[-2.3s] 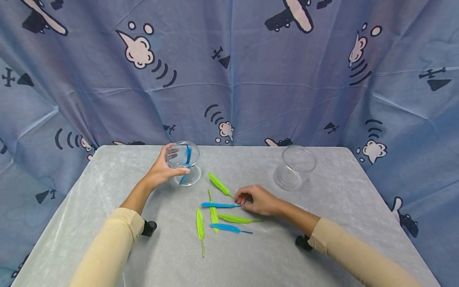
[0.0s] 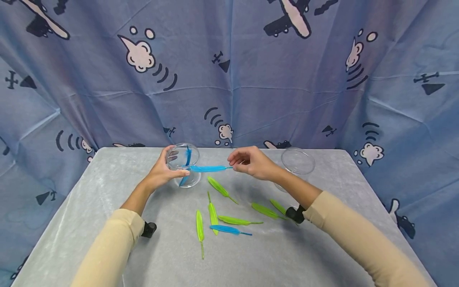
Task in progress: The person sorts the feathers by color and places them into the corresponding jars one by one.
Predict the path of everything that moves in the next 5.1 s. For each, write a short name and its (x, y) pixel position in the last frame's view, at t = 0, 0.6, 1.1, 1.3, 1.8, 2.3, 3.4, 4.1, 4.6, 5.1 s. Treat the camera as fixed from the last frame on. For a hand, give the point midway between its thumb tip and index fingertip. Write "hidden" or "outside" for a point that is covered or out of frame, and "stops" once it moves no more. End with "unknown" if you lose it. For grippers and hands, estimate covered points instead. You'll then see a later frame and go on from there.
blue feather: (208, 169) (204, 162) (194, 161) (190, 162) (188, 164) (185, 168) stops
right hand: (238, 165) (232, 159) (218, 156) (213, 155) (202, 154) (203, 154) (239, 204) (243, 227) (245, 231) (246, 230)

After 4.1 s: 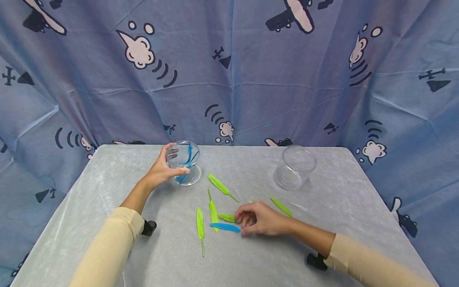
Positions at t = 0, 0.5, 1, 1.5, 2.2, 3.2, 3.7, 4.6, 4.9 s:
blue feather: (228, 228) (229, 227) (228, 232) (228, 229) (223, 191) (200, 157) (188, 152) (183, 158) (184, 166)
right hand: (245, 226) (247, 230) (248, 229) (246, 226) (242, 191) (220, 160) (206, 153) (197, 155) (200, 148)

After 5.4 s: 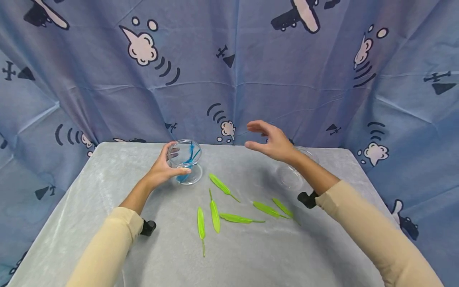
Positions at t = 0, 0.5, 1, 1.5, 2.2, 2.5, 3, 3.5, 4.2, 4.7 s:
green feather: (202, 229) (202, 229) (202, 229) (202, 229) (202, 229) (202, 229) (201, 229) (202, 223) (231, 188) (256, 169)
left hand: (191, 155) (191, 154) (183, 150) (187, 156) (212, 195) (211, 200) (210, 205) (211, 197) (233, 167) (253, 150)
right hand: (253, 135) (306, 148) (309, 155) (311, 156) (305, 159) (305, 159) unknown

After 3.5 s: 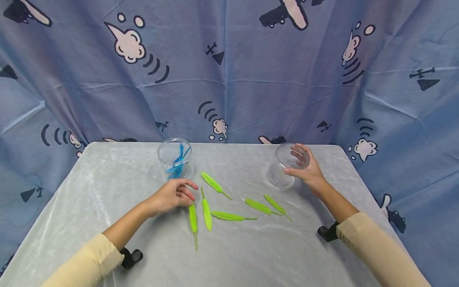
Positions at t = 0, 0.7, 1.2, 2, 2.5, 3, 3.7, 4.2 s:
green feather: (194, 222) (222, 186) (246, 167) (275, 142) (277, 147) (286, 157) (285, 165) (282, 171)
left hand: (203, 196) (224, 165) (243, 147) (270, 128) (278, 134) (289, 145) (293, 152) (289, 163)

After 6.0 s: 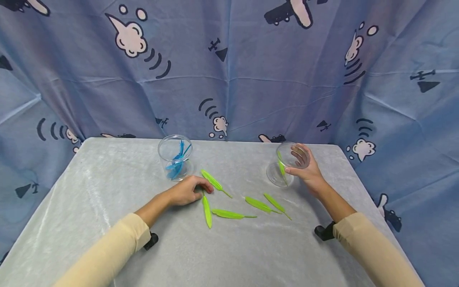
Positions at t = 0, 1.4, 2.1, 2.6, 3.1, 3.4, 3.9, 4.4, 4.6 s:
green feather: (207, 210) (222, 200) (245, 179) (258, 165) (272, 154) (280, 148) (286, 157) (290, 159) (291, 161)
green feather: (231, 214) (241, 211) (250, 215) stops
left hand: (215, 193) (226, 188) (239, 176) (252, 163) (266, 151) (275, 146) (288, 150) (296, 151) (296, 151)

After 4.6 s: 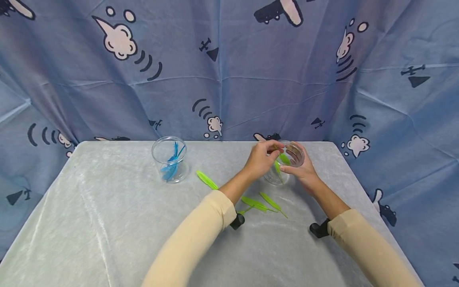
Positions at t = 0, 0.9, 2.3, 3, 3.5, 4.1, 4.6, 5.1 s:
green feather: (285, 159) (276, 169) stops
green feather: (209, 182) (209, 182) (211, 186) (210, 185) (213, 186) (218, 183) (229, 174) (250, 163)
left hand: (290, 150) (258, 156) (222, 185) (223, 184) (224, 183) (229, 181) (241, 171) (259, 159)

